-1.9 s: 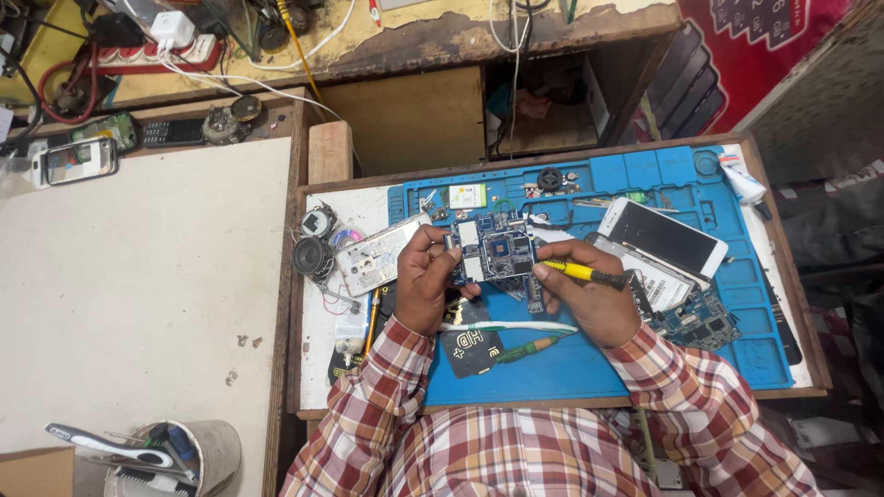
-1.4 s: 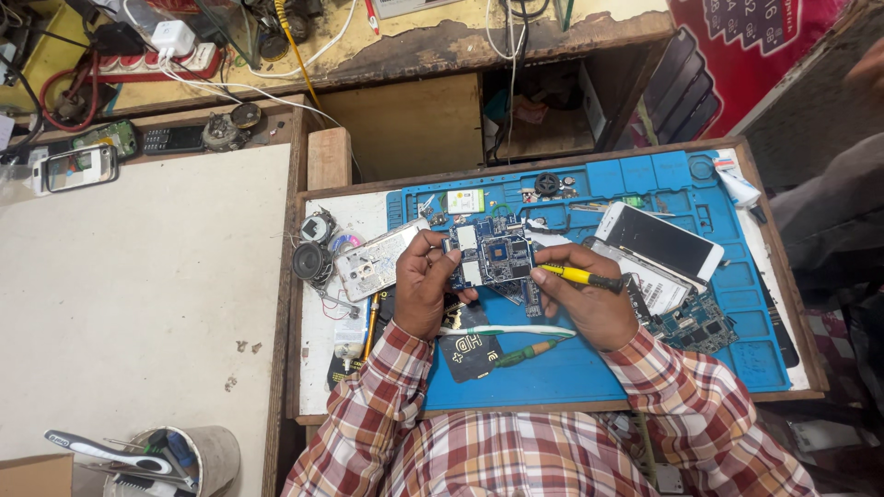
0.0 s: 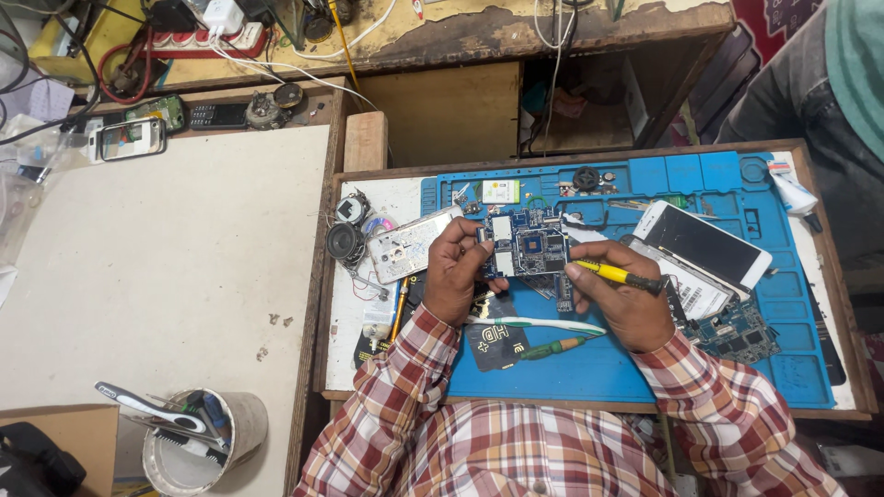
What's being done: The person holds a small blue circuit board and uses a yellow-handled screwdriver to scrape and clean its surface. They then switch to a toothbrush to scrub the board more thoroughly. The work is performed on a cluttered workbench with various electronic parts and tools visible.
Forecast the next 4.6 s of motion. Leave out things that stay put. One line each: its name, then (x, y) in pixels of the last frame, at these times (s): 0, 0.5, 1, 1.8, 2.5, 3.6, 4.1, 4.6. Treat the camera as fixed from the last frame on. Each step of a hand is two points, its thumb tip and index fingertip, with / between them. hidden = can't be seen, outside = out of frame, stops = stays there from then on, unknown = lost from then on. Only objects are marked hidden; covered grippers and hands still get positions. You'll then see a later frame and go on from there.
left hand: (488, 241)/(488, 237) (487, 238)/(489, 235) (487, 240)/(491, 235) (488, 241)/(493, 234) (488, 241)/(493, 234) (487, 241)/(488, 233) (488, 242)/(490, 236) (509, 254)/(493, 206)

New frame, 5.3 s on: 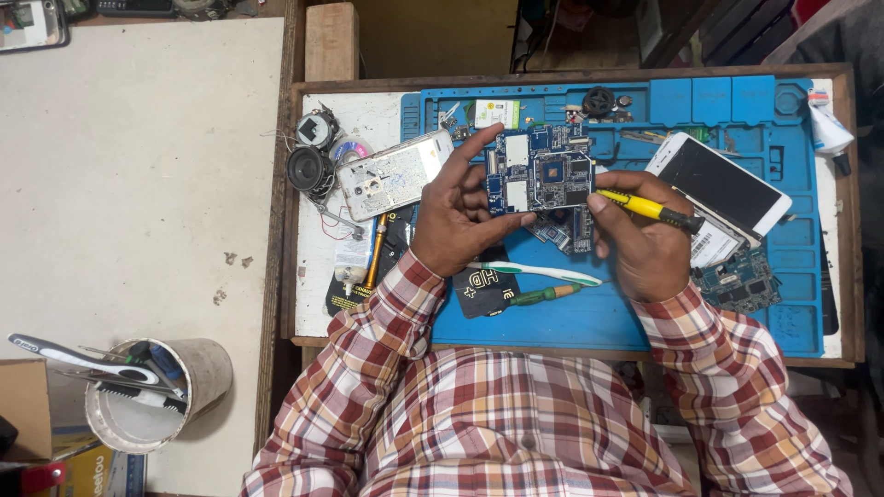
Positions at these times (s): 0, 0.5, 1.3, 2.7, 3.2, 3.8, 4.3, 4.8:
left hand: (528, 221)/(497, 123) (529, 220)/(497, 131) (524, 215)/(494, 117) (486, 174)/(493, 125) (487, 172)/(491, 147) stops

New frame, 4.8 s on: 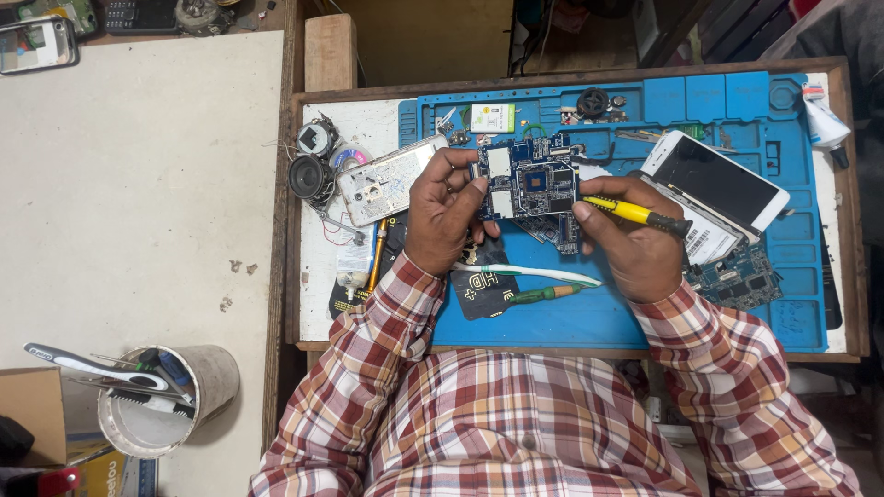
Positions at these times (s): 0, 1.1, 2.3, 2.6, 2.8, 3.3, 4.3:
blue circuit board with white shields: (526, 179) (531, 175) (516, 153) (516, 153) (517, 151) (517, 154) (515, 158)
left hand: (482, 180)/(483, 160) (483, 179)/(486, 141) (465, 163)/(466, 119) (465, 164)/(466, 120) (460, 162)/(466, 119) (455, 162)/(468, 122) (455, 163)/(469, 128)

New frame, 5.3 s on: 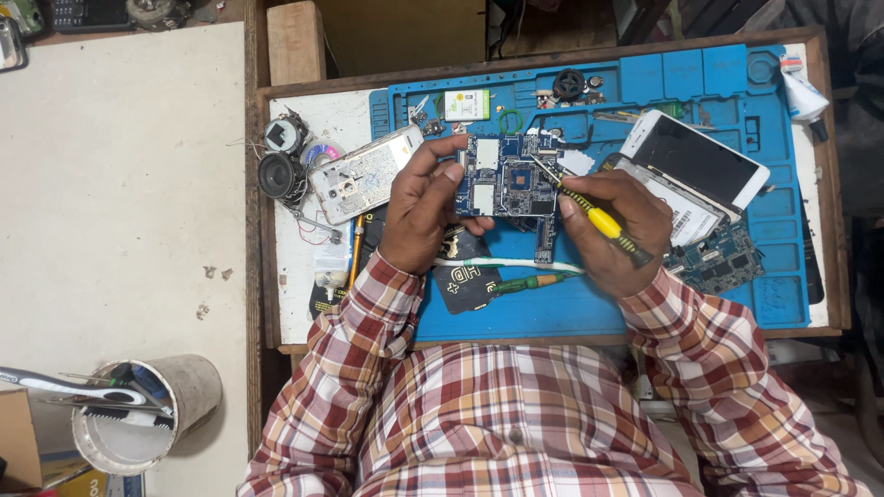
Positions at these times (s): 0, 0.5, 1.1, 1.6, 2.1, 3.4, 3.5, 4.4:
blue circuit board with white shields: (510, 178) (512, 178) (512, 179) (494, 159) stops
left hand: (455, 167)/(472, 141) (507, 228)/(481, 122) (507, 231)/(485, 133) (497, 209)/(460, 116) (497, 214)/(456, 123) (493, 205)/(444, 118) stops

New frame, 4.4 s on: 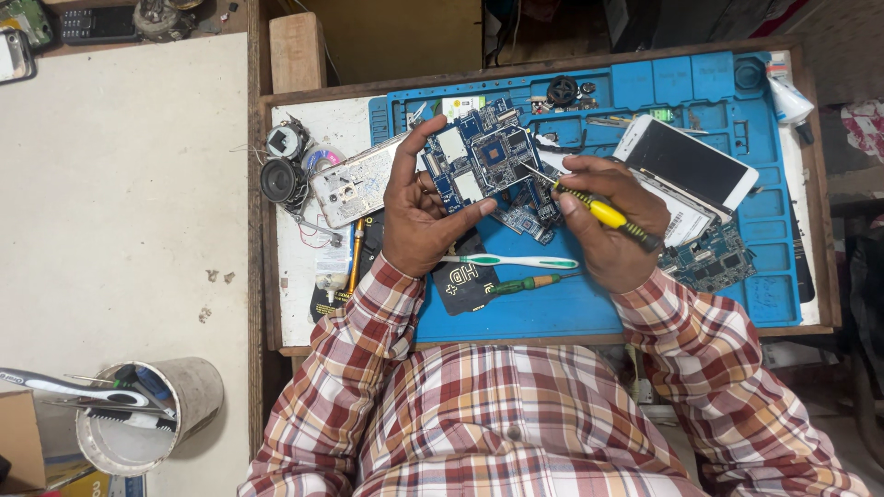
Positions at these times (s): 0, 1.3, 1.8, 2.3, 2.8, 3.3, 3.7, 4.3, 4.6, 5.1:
blue circuit board with white shields: (481, 156) (495, 165) (496, 168) (508, 177) stops
yellow and black screwdriver: (606, 214) (591, 239) (593, 235) (572, 246) (575, 244) (572, 248) (569, 248) (562, 255) (569, 249) (555, 266)
left hand: (488, 203)/(441, 117) (496, 213)/(457, 124) (498, 216)/(460, 127) (506, 225)/(477, 138) (505, 223)/(474, 138) (505, 223)/(473, 141) (507, 223)/(472, 141) (507, 223)/(466, 143) (506, 223)/(461, 144) (505, 226)/(467, 147)
right hand: (565, 201)/(568, 182) (550, 223)/(554, 212) (551, 218)/(554, 206) (535, 234)/(534, 215) (539, 230)/(537, 213) (534, 235)/(531, 219) (533, 234)/(530, 218) (526, 241)/(524, 228) (535, 236)/(531, 219) (516, 252)/(514, 238)

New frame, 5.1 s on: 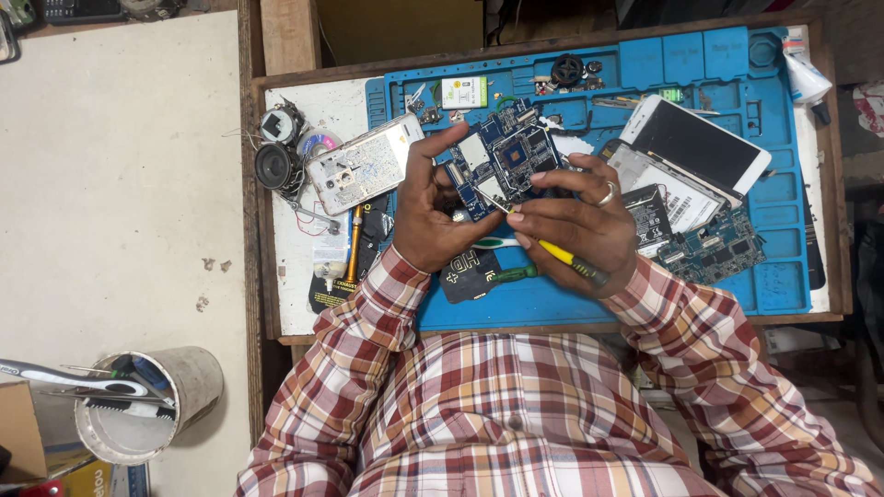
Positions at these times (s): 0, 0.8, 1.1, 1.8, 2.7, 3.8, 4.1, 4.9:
blue circuit board with white shields: (503, 157) (503, 158) (507, 161) (504, 160) (513, 168) (508, 163) (508, 165) (522, 178)
yellow and black screwdriver: (557, 251) (571, 254) (569, 244) (583, 234) (608, 228) (613, 234) (619, 218) (614, 222)
left hand: (505, 210)/(465, 128) (505, 212)/(466, 127) (509, 214)/(471, 130) (508, 211)/(467, 126) (511, 217)/(479, 123) (507, 216)/(474, 114) (507, 217)/(473, 115) (512, 228)/(492, 127)
right hand: (517, 238)/(514, 224) (532, 239)/(525, 228) (528, 228)/(526, 216) (544, 214)/(543, 202) (563, 210)/(562, 199) (561, 219)/(561, 209) (570, 209)/(566, 203) (567, 203)/(567, 195)

